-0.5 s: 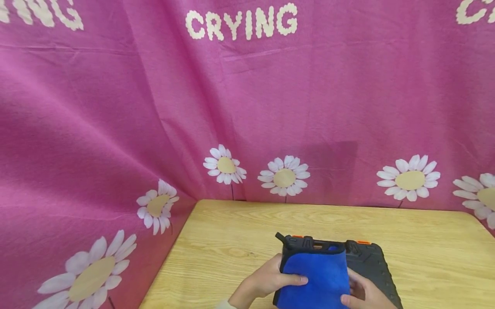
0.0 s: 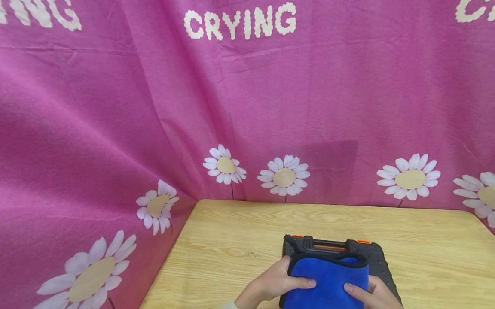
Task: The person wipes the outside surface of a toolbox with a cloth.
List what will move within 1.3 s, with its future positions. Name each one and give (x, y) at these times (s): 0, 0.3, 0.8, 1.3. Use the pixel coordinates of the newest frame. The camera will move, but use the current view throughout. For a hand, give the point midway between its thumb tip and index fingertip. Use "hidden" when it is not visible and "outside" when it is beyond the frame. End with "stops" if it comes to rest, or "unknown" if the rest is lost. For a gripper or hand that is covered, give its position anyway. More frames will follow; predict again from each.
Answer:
blue cloth with black trim: (326, 282) (331, 279) (337, 279) (355, 275)
left hand: (320, 261) (320, 263) (323, 261) (312, 254)
right hand: (338, 275) (346, 271) (348, 270) (371, 267)

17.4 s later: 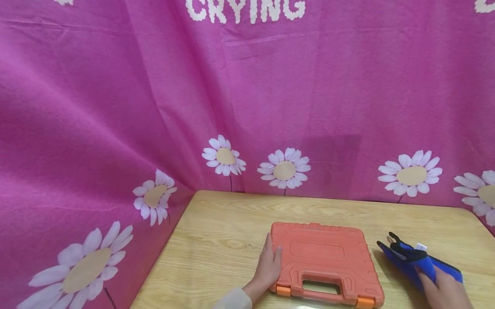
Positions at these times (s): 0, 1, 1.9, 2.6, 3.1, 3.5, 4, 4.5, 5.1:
blue cloth with black trim: (419, 264) (362, 241) (327, 228) (294, 231) (293, 231) (293, 232) (295, 232) (302, 233) (323, 234)
right hand: (413, 264) (347, 229) (309, 222) (275, 228) (271, 233) (272, 233) (274, 234) (280, 236) (300, 236)

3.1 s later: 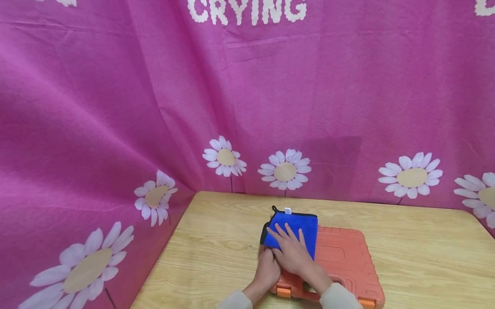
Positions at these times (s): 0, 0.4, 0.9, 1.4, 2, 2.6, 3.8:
blue cloth with black trim: (293, 233) (294, 233) (296, 233) (302, 235) (323, 235) (346, 238) (364, 239)
right hand: (271, 234) (272, 234) (274, 235) (281, 237) (301, 237) (321, 237) (342, 232)

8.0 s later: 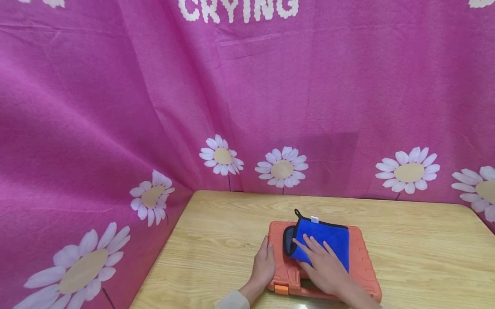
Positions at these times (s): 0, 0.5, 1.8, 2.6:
blue cloth with black trim: (319, 243) (338, 245) (364, 244) (308, 248)
right hand: (296, 246) (313, 247) (354, 238) (290, 242)

